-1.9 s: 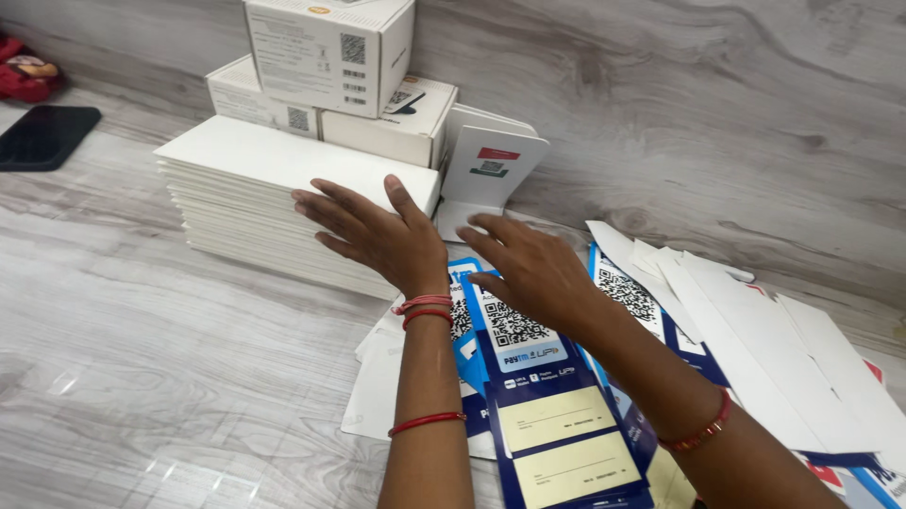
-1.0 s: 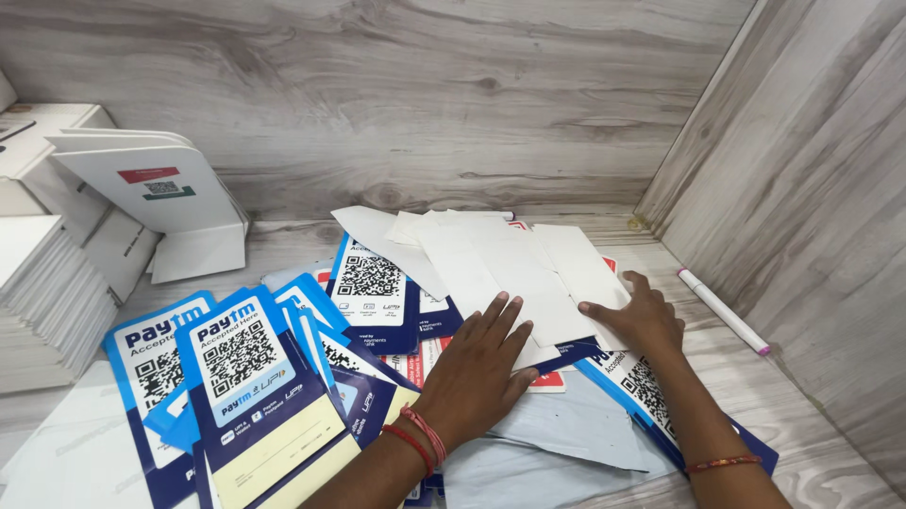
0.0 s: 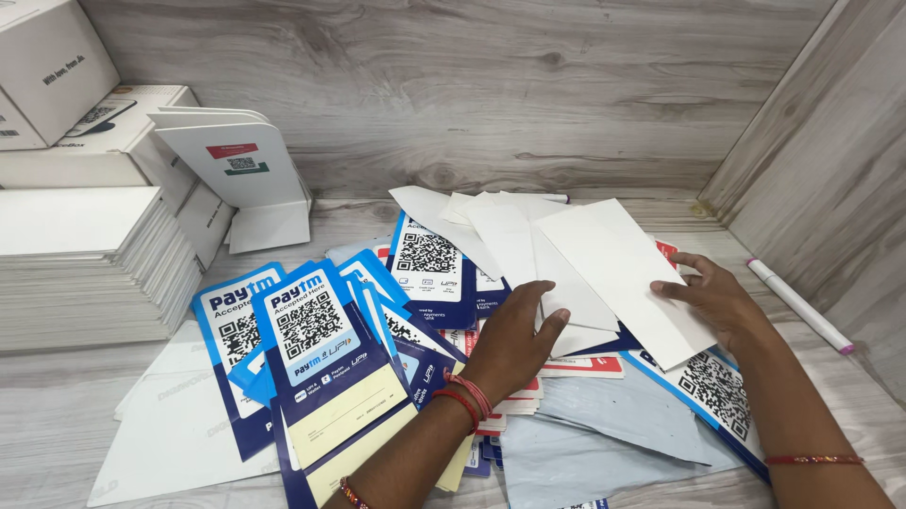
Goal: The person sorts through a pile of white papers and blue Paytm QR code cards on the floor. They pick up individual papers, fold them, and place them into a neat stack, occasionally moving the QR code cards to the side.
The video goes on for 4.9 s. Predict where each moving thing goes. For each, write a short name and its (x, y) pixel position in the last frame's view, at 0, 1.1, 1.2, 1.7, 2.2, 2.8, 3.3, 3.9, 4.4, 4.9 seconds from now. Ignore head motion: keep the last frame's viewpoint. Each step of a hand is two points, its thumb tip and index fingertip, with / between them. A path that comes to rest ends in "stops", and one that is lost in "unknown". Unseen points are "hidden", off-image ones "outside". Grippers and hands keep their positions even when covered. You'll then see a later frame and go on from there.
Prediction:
bundle of long white cards: (616, 280) (507, 278) (506, 277) (508, 280) (506, 281) (522, 285) (512, 283) (515, 286) (528, 292) (521, 284)
left hand: (565, 311)/(548, 286) (462, 262)/(486, 257) (457, 260)/(488, 254) (456, 260)/(486, 254) (456, 261)/(482, 257) (486, 267)/(481, 259) (482, 276)/(486, 261) (491, 268)/(480, 262) (525, 290)/(498, 261) (486, 276)/(484, 261)
right hand: (653, 290)/(671, 259) (563, 321)/(563, 272) (579, 329)/(568, 277) (599, 296)/(622, 293) (595, 326)/(589, 272) (634, 246)/(623, 239) (590, 309)/(601, 262) (665, 246)/(649, 247) (581, 287)/(571, 288) (607, 288)/(623, 284)

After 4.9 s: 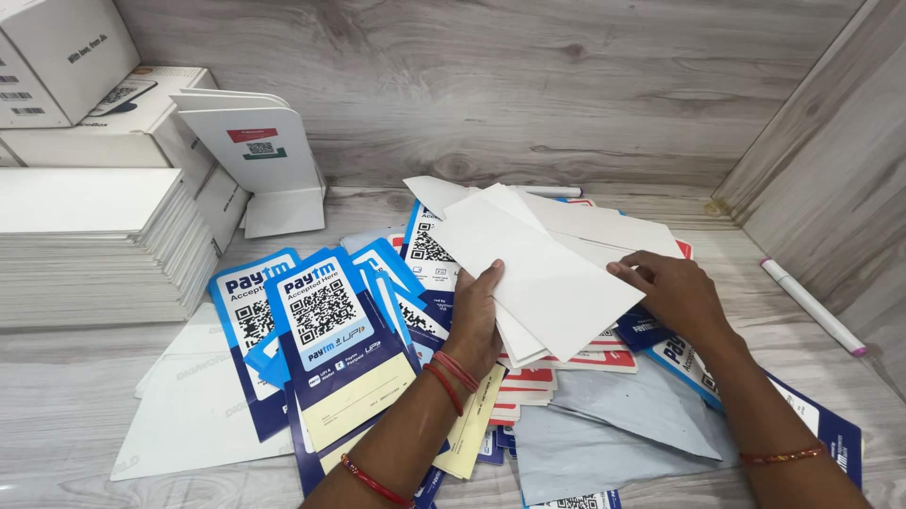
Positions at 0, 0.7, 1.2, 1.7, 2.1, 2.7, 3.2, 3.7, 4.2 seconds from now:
bundle of long white cards: (535, 273) (534, 276) (532, 276) (528, 274) (523, 272) (524, 289) (553, 277) (637, 159) (579, 212)
left hand: (500, 264)/(497, 250) (498, 263)/(494, 252) (494, 263)/(491, 254) (494, 261)/(491, 244) (503, 264)/(482, 248) (499, 267)/(479, 253) (519, 266)/(494, 238) (555, 275)/(539, 238) (550, 281)/(514, 235)
right hand: (618, 281)/(634, 278) (602, 279)/(613, 251) (591, 309)/(595, 263) (562, 308)/(560, 282) (748, 187)/(726, 186) (580, 268)/(565, 268) (599, 277)/(587, 259) (649, 219)/(648, 192) (555, 280)/(576, 240)

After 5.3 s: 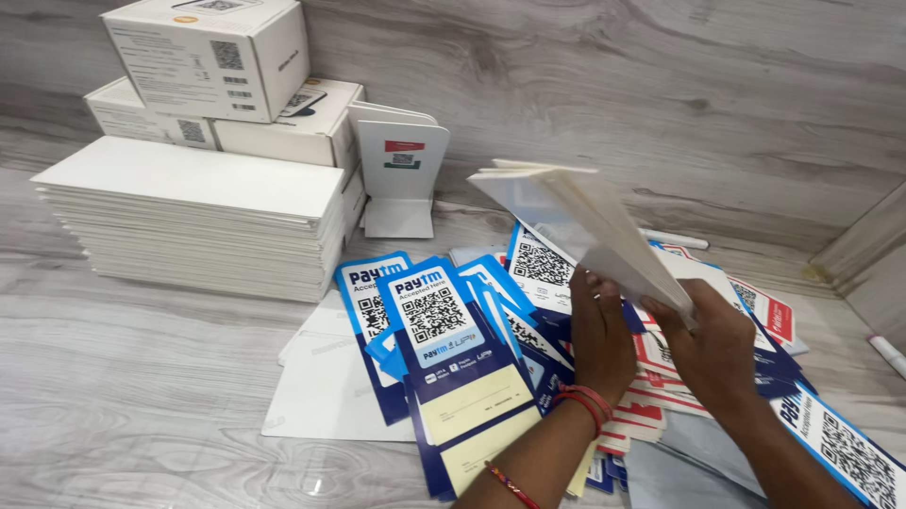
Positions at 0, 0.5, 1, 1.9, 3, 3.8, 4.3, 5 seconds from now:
bundle of long white cards: (587, 233) (212, 145) (209, 173) (214, 180) stops
small bundle of long white cards: (701, 276) (701, 276) (701, 276) (701, 276) (701, 276) (668, 285) (656, 287) (652, 290)
left hand: (613, 285)/(600, 260) (650, 314)/(627, 282) (686, 341)/(666, 302) (388, 167)/(394, 169) (373, 217)/(364, 179) (668, 344)/(641, 307) (672, 352)/(642, 329) (646, 347)/(641, 339)
right hand: (646, 299)/(664, 289) (307, 155)/(264, 125) (234, 215)/(244, 181) (533, 101)/(492, 122) (497, 193)/(511, 166) (670, 303)/(693, 296) (685, 296)/(703, 275) (670, 354)/(680, 285)

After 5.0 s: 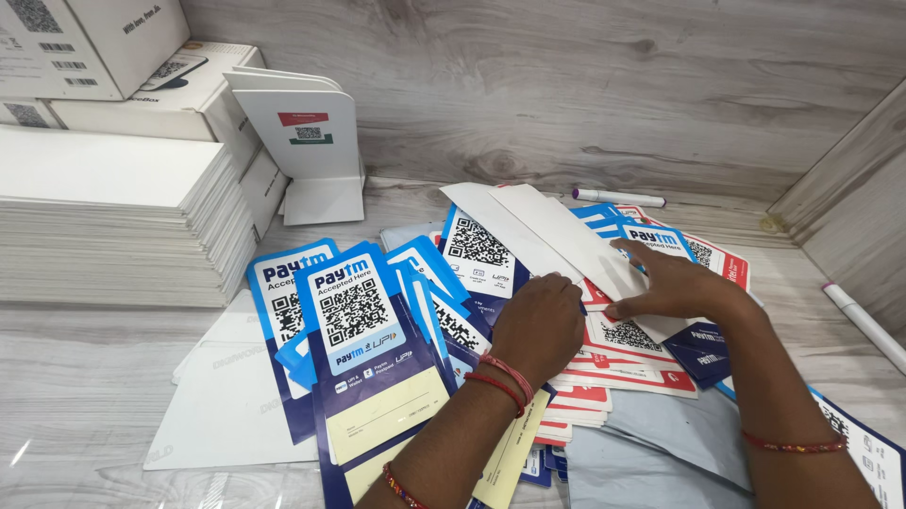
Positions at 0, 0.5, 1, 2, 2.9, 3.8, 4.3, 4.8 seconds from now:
small bundle of long white cards: (580, 252) (637, 225) (572, 142) (460, 103) outside (8, 157) stops
bundle of blue Paytm QR cards: (371, 361) (371, 361) (371, 361) (371, 361) (371, 361) (415, 355) (436, 337) (438, 325)
left hand: (576, 315)/(572, 306) (592, 295)/(573, 290) (559, 225)/(545, 194) (416, 129)/(439, 122) (56, 177)/outside (267, 110)/(133, 49) (354, 347)/(314, 300) (335, 345)/(323, 298)
right hand: (608, 318)/(622, 243) (698, 237)/(700, 217) (611, 240)/(600, 212) (555, 255)/(550, 237) (118, 194)/(137, 151) (369, 376)/(371, 305) (399, 342)/(404, 292) (375, 447)/(389, 334)

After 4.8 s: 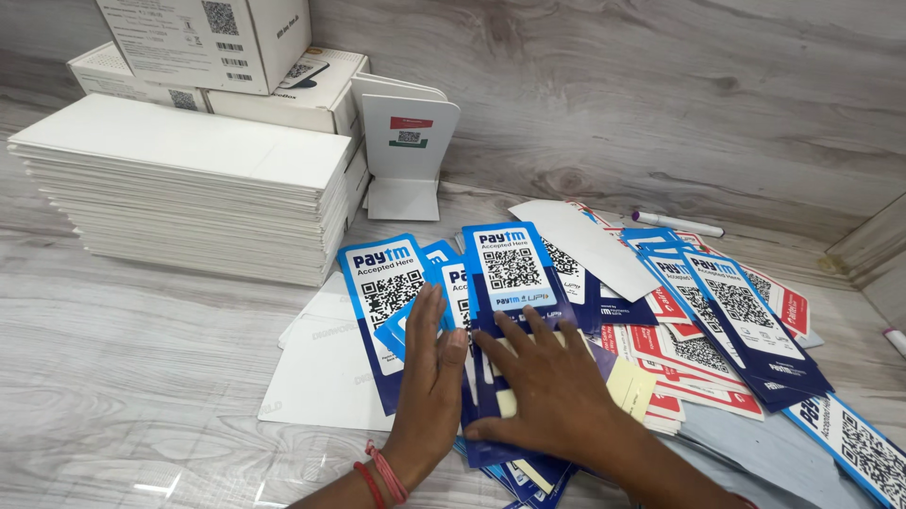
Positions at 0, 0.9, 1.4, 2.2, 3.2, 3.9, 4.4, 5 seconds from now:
bundle of blue Paytm QR cards: (524, 325) (464, 313) (554, 243) (383, 242) (436, 275) (502, 294) (526, 280) (535, 271)
left hand: (455, 330)/(432, 288) (457, 323)/(459, 305) (488, 317)/(500, 294) (394, 287)/(403, 275) (424, 301)/(438, 290) (478, 345)/(481, 316) (474, 340)/(453, 297) (456, 324)/(454, 295)
right hand: (473, 430)/(485, 327) (509, 344)/(515, 282) (563, 306)/(542, 295) (501, 352)/(504, 303) (630, 252)/(631, 260) (541, 298)/(538, 278) (528, 321)/(524, 303) (510, 335)/(509, 321)

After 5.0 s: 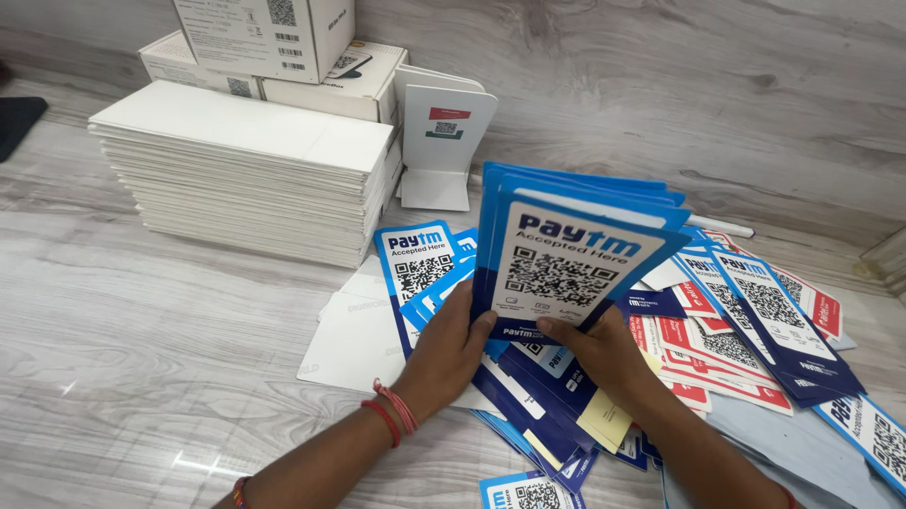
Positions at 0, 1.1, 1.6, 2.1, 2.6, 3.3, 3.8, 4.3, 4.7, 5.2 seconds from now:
bundle of blue Paytm QR cards: (566, 262) (224, 313) (212, 299) (195, 297) (225, 296) stops
bunch of blue Paytm QR cards with yellow labels: (573, 379) (573, 379) (573, 379) (573, 379) (573, 379) (593, 387) (585, 374) (566, 374) (601, 349) (603, 329)
left hand: (489, 310)/(486, 283) (511, 388)/(497, 346) (517, 395)/(490, 314) (506, 398)/(489, 316) (507, 366)/(493, 300) (500, 355)/(480, 300) (496, 347)/(475, 293) (494, 350)/(470, 300) (521, 369)/(494, 311) (544, 322)/(504, 273)
right hand: (540, 323)/(538, 311) (283, 327)/(287, 312) (273, 287)/(277, 241) (235, 357)/(223, 293) (351, 336)/(355, 290) (579, 351)/(605, 313) (597, 323)/(597, 308) (523, 400)/(532, 315) (561, 342)/(589, 266) (622, 275)/(635, 238)

